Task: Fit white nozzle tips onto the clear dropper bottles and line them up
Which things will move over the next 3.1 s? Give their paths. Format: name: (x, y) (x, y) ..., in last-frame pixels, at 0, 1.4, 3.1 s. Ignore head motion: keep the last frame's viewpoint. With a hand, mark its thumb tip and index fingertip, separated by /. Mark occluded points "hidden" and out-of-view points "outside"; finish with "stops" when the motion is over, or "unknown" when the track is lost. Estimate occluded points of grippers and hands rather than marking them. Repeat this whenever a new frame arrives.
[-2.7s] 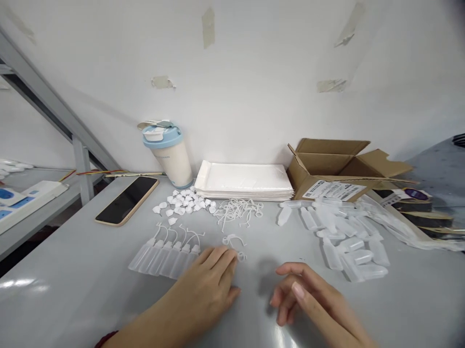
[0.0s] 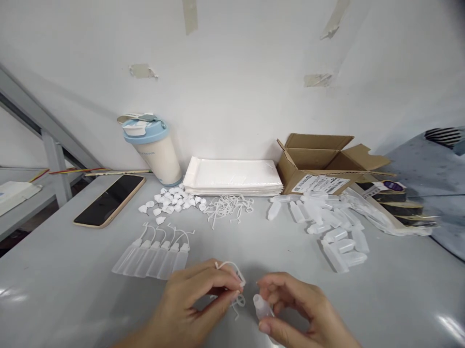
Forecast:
clear dropper bottle: (263, 309) (271, 320) (261, 325)
white nozzle tip with strap: (232, 270) (254, 282) (255, 272)
left hand: (234, 288)/(245, 293) (234, 311)/(256, 296) (241, 325)/(261, 299)
right hand: (259, 323)/(255, 293) (264, 306)/(263, 297) (257, 308)/(263, 306)

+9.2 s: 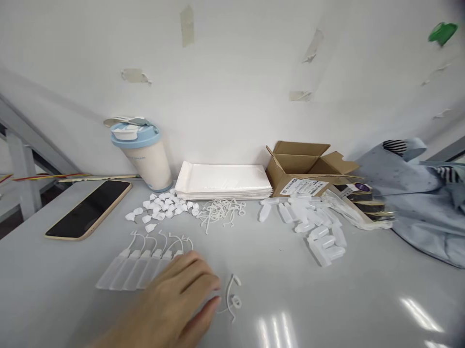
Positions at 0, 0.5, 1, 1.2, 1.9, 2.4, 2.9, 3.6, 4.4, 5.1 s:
clear dropper bottle: (264, 212) (269, 217) (269, 225) (270, 236) (262, 295) (262, 298) (262, 306) (269, 308) (266, 317) (199, 274)
white nozzle tip with strap: (235, 293) (237, 290) (239, 288) (235, 296) (235, 298) (236, 294) (237, 285) (256, 269) (254, 270) (201, 239)
left hand: (209, 293)/(219, 299) (234, 298)/(242, 313) (235, 281)/(240, 293) (233, 284)/(238, 292) (244, 291)/(244, 294) (254, 298)/(250, 297) (250, 300)/(255, 301) (239, 306)/(262, 291) (257, 340)/(270, 289) (191, 289)/(204, 261)

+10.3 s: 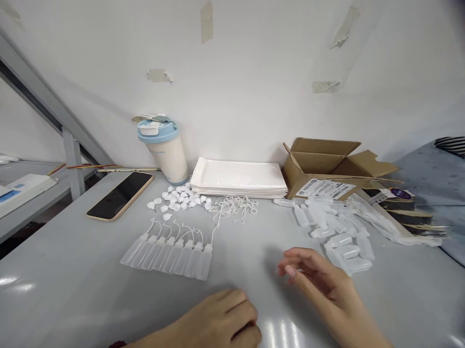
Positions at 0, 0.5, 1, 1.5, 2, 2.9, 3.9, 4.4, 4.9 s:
clear dropper bottle: hidden hidden (317, 228) (315, 242) (282, 291) (266, 313) (267, 310) (271, 299) (273, 308)
white nozzle tip with strap: (249, 303) (247, 299) (246, 299) (249, 300) (246, 308) (241, 321) (247, 280) (260, 264) (268, 261)
left hand: (247, 333)/outside (239, 300)/(248, 318) (237, 295)/(249, 313) (233, 291)/(246, 301) (244, 299)/(243, 304) (264, 312)/(252, 290) (261, 303)/(257, 312) (246, 305)/(261, 298) (251, 311)/(271, 293)
right hand: (288, 265)/(284, 259) (314, 229)/(311, 214) (312, 231)/(306, 222) (314, 241)/(302, 232) (281, 299)/(267, 285) (272, 328)/(250, 291) (265, 334)/(259, 311) (270, 306)/(270, 294) (269, 304)/(266, 291)

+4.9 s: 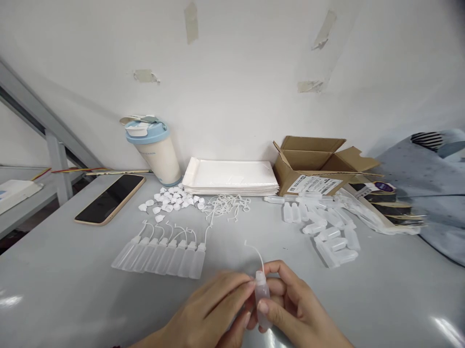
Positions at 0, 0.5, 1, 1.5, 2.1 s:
clear dropper bottle: (262, 301) (259, 307) (240, 292) (211, 265) (207, 264)
white nozzle tip with strap: (259, 256) (256, 265) (240, 252) (217, 236) (214, 235)
left hand: (242, 305)/(260, 286) (258, 341)/(259, 290) (229, 297)/(243, 272) (200, 274)/(217, 254) (192, 273)/(214, 252)
right hand: (258, 297)/(257, 285) (246, 322)/(258, 298) (254, 318)/(249, 282) (264, 281)/(261, 270) (266, 279)/(262, 270)

